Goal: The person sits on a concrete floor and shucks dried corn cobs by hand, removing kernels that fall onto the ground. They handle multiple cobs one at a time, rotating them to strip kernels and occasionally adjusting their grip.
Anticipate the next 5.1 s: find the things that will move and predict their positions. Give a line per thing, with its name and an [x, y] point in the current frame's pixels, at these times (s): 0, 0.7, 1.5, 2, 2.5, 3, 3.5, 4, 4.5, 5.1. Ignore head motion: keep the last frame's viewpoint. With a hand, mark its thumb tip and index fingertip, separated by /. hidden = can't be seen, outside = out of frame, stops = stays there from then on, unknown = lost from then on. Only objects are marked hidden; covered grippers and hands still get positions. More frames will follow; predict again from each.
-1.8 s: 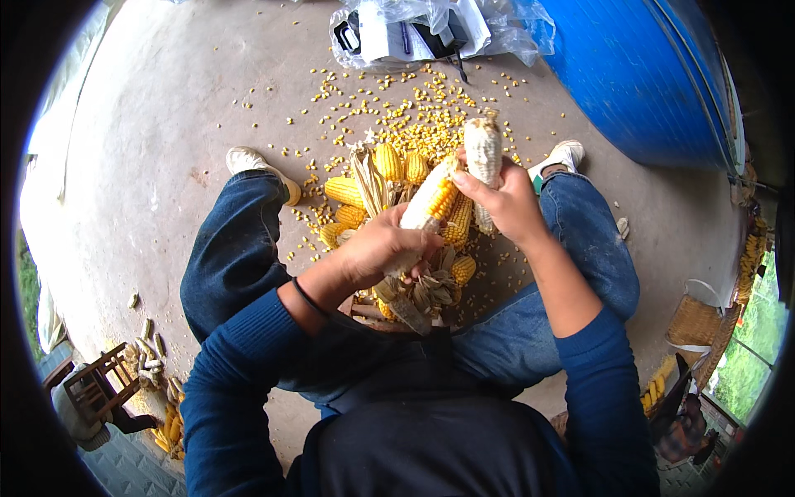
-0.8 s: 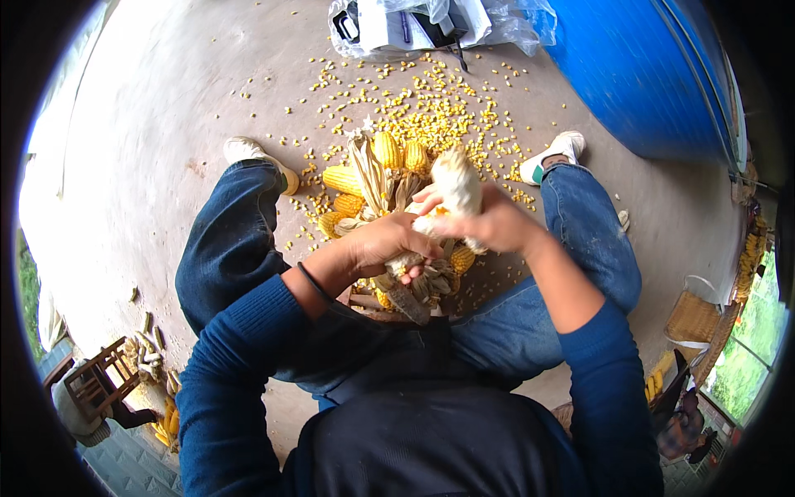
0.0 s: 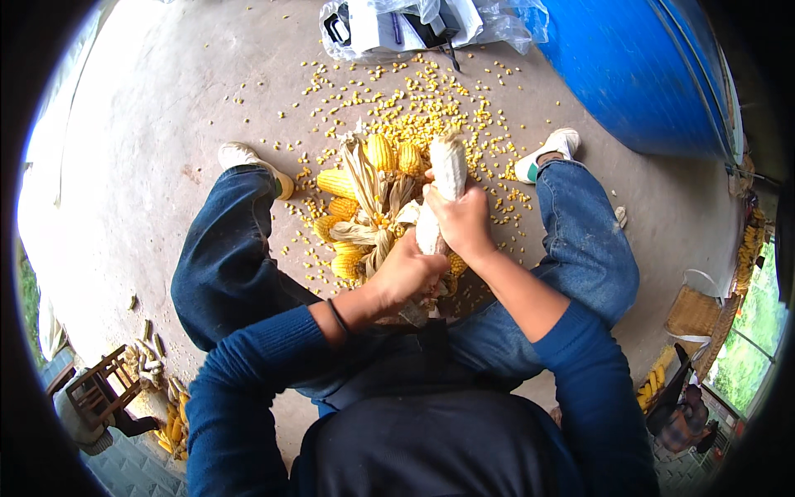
bare white corn cob: [450, 176] [622, 163] [548, 132] [479, 162] [468, 163] [440, 153] [463, 137] [465, 127] [468, 151] [470, 147]
mostly shelled corn cob: [430, 231] [541, 158] hidden hidden hidden hidden [599, 329] stops
plump yellow ear of corn: [409, 159] [409, 159] [414, 163] [424, 181] [436, 165] [423, 171] [428, 155] [430, 149] [434, 166] [438, 166]
left hand: [446, 258]/[448, 240] [391, 232]/[391, 226] [413, 183]/[402, 184] [398, 197]/[404, 183] [432, 218]/[418, 170] [444, 224]/[417, 238] [437, 209]/[409, 209] [430, 206]/[409, 211] [433, 214]/[409, 220] [437, 220]/[416, 218]
right hand: [422, 189]/[422, 176] [587, 158]/[591, 141] [512, 141]/[517, 141] [466, 147]/[453, 153] [470, 141]/[434, 136] [413, 168]/[426, 128] [429, 147]/[446, 130] [430, 136]/[437, 123] [446, 139]/[432, 139] [451, 142]/[438, 140]

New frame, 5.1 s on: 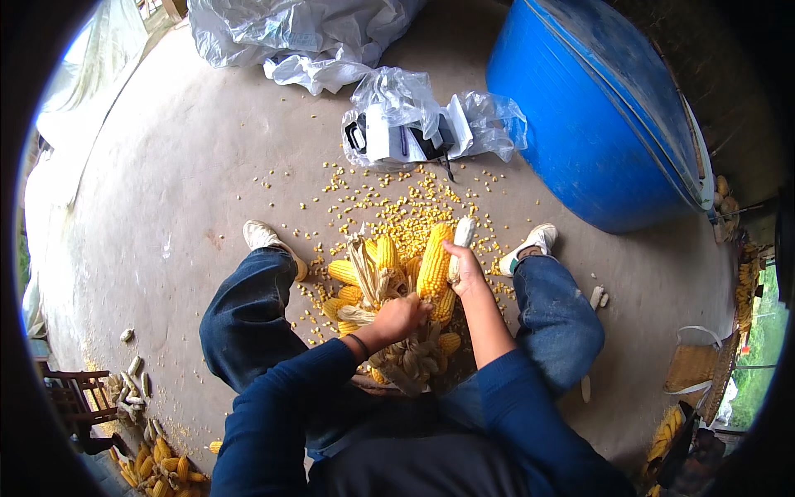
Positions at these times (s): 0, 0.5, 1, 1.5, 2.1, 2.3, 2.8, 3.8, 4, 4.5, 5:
bare white corn cob: [460, 246] [444, 247] [465, 262] [446, 272] [445, 269] [448, 271] [436, 277] [437, 264] [443, 262] [463, 251] [447, 264]
plump yellow ear of corn: [434, 261] [424, 255] [428, 267] [413, 323] [421, 325] [431, 325] [415, 329] [412, 314] [414, 311] [417, 302] [419, 313]
left hand: [431, 305]/[414, 304] [427, 300]/[411, 301] [434, 311]/[418, 258] [431, 337]/[432, 323] [437, 338]/[432, 321] [428, 350]/[415, 325] [431, 333]/[428, 325] [323, 451]/[219, 329] [340, 438]/[225, 294] [432, 304]/[430, 289] [436, 322]/[432, 313]
right hand: [444, 241]/[434, 240] [418, 257]/[424, 241] [442, 255]/[430, 247] [429, 284]/[428, 277] [426, 286]/[429, 286] [426, 281]/[427, 284] [418, 294]/[420, 292] [421, 282]/[428, 282] [423, 279]/[430, 280] [436, 263]/[436, 260] [425, 278]/[426, 276]

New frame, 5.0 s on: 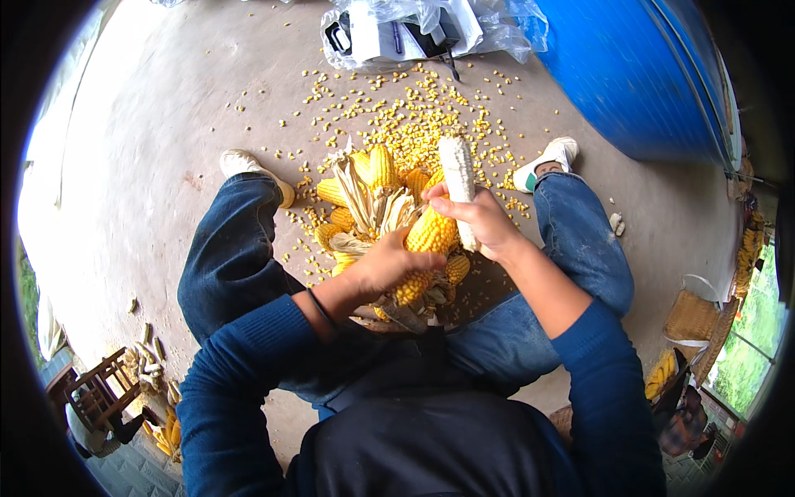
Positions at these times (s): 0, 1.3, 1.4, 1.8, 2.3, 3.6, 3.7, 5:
bare white corn cob: [460, 186] [452, 184] [454, 182] [437, 183] [434, 180] [454, 185] [462, 187] [443, 196]
left hand: [446, 261]/[441, 245] [450, 260]/[429, 230] [449, 264]/[426, 234] [442, 249]/[441, 230] [444, 259]/[438, 244] [431, 272]/[397, 235] [432, 272]/[398, 235] [428, 266]/[397, 232]
right hand: [432, 205]/[433, 201] [431, 202]/[432, 193] [428, 198]/[430, 189] [414, 212]/[414, 198] [414, 209]/[416, 204] [426, 197]/[422, 193] [428, 196]/[420, 192] [415, 198]/[414, 206]

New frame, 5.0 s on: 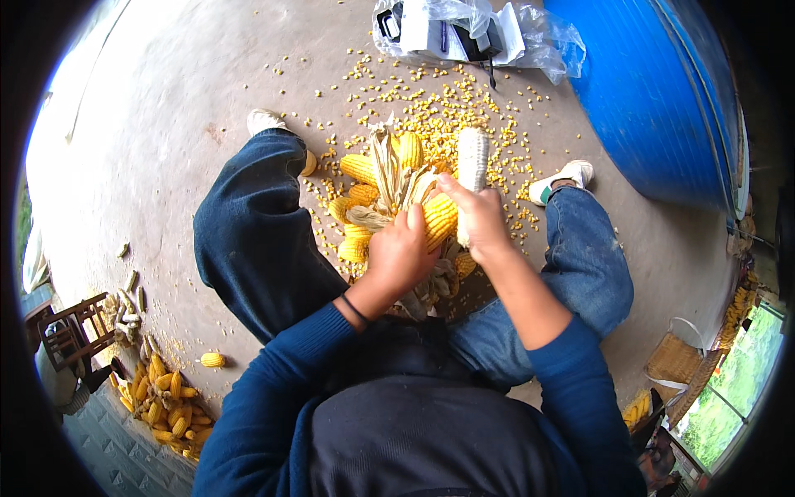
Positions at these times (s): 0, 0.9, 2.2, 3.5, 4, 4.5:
bare white corn cob: [471, 180] [479, 169] [485, 166] [483, 174] [477, 165] [463, 180]
plump yellow ear of corn: [436, 224] [433, 246] [432, 255] [435, 218] [439, 241] [433, 255]
left hand: [441, 249]/[417, 211] [455, 248]/[452, 224] [447, 256]/[458, 242] [456, 242]/[440, 204] [459, 244]/[447, 225] [449, 245]/[449, 231]
right hand: [445, 177]/[441, 186] [450, 179]/[447, 190] [454, 182]/[454, 192] [457, 184]/[456, 177] [449, 182]/[448, 180] [440, 194]/[441, 186]

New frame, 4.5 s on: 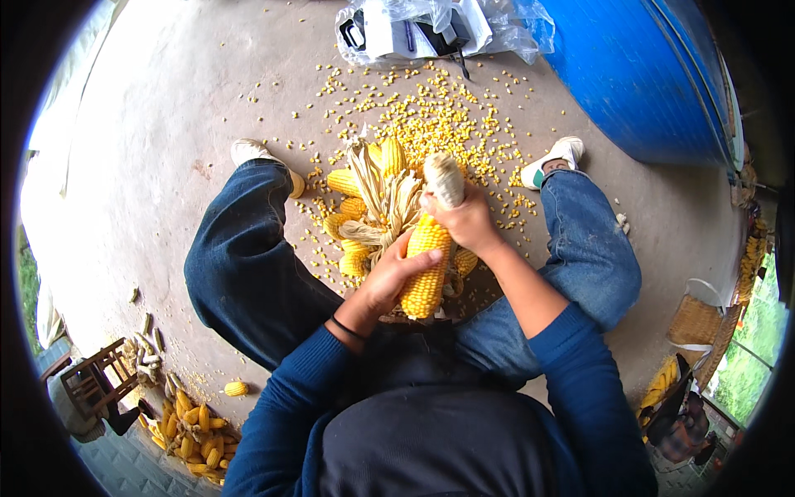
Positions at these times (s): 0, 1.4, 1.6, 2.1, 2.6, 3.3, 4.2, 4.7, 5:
bare white corn cob: [445, 184] [470, 203] [447, 221] [435, 185] [443, 169] [467, 188] [517, 158] stops
plump yellow ear of corn: [425, 263] [417, 272] [418, 266] [425, 244] [431, 239] [420, 189] [463, 189] stops
left hand: [439, 253]/[439, 237] [443, 286]/[444, 238] [442, 281]/[437, 239] [448, 258]/[426, 237] [449, 255]/[422, 225] [432, 169]/[431, 163] [446, 227]/[439, 168] [441, 226]/[440, 186] [448, 225]/[441, 185]
right hand: [423, 202]/[424, 193] [441, 240]/[432, 211] [425, 242]/[430, 213] [424, 202]/[428, 192] [428, 189]/[438, 182] [441, 190]/[437, 189] [485, 153]/[484, 140] [486, 151]/[489, 137] [480, 159]/[488, 139]

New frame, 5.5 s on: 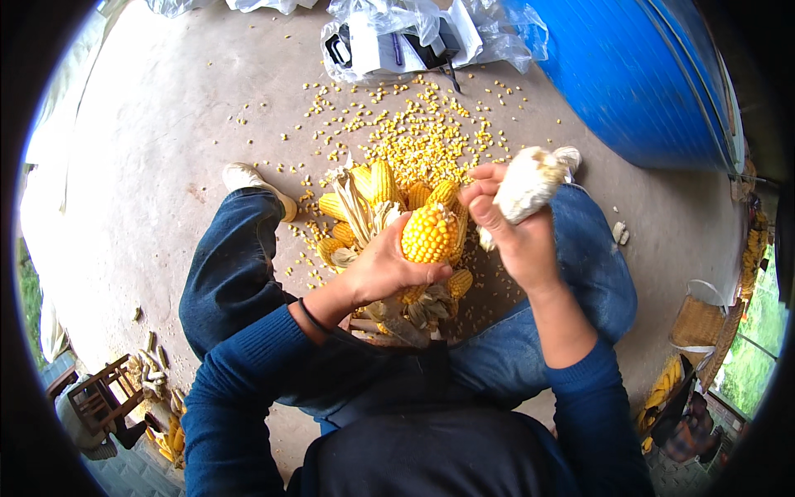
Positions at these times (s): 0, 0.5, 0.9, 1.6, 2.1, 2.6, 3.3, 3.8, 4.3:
bare white corn cob: [522, 193] [463, 233] [461, 194] [436, 234] [420, 236] [466, 193] [486, 181] [453, 219] [457, 208]
plump yellow ear of corn: [429, 239] [423, 272] [434, 261] [418, 279] [414, 287] [428, 243] [424, 254] [426, 246] [429, 249]
left hand: [451, 274]/[440, 224] [448, 295]/[447, 252] [443, 289]/[425, 243] [444, 295]/[441, 254] [442, 286]/[435, 242] [442, 276]/[413, 239] [440, 271]/[442, 233] [453, 274]/[429, 233] [448, 277]/[417, 239]
right hand: [466, 212]/[467, 187] [426, 261]/[424, 233] [436, 219]/[430, 221] [429, 256]/[423, 235] [414, 253]/[418, 232] [434, 221]/[429, 197] [470, 204]/[485, 172] [424, 231]/[436, 207] [430, 221]/[434, 199]

